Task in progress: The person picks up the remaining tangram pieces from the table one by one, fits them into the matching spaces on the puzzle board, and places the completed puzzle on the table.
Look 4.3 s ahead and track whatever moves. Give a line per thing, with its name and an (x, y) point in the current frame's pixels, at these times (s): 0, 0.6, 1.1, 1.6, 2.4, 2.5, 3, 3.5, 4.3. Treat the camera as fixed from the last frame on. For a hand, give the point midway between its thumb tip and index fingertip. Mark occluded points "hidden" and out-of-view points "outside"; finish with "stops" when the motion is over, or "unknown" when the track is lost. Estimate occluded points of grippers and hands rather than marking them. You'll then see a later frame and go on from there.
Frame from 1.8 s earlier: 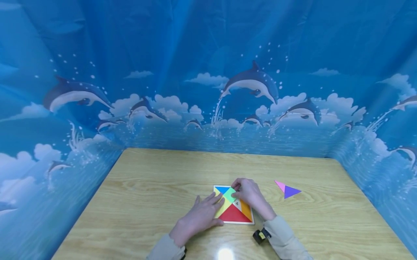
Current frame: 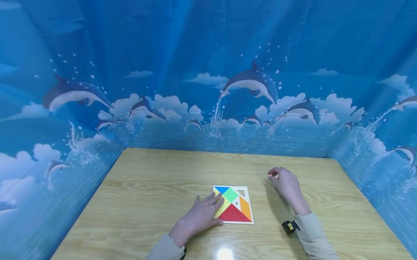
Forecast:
pink triangle tangram piece: (280, 185) (280, 185) (278, 185) (263, 177) (242, 188) (240, 190) (239, 197) (238, 203) (237, 204)
right hand: (268, 177) (282, 188) (278, 183) (265, 179) (243, 187) (241, 189) (238, 195) (236, 199) (235, 199)

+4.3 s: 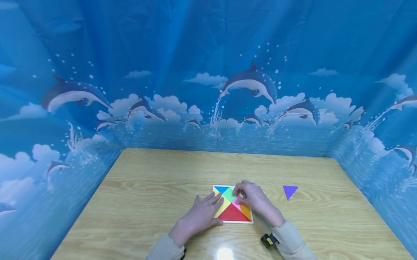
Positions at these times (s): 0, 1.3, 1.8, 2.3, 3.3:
purple triangle tangram piece: (290, 191) (290, 191) (288, 192) (289, 193) (261, 181)
right hand: (234, 200) (275, 188) (287, 191) (289, 193) (262, 180)

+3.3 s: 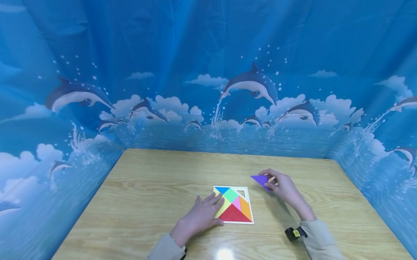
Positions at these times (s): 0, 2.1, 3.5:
purple triangle tangram piece: (261, 181) (241, 192) (243, 193)
right hand: (262, 180) (241, 190) (243, 194)

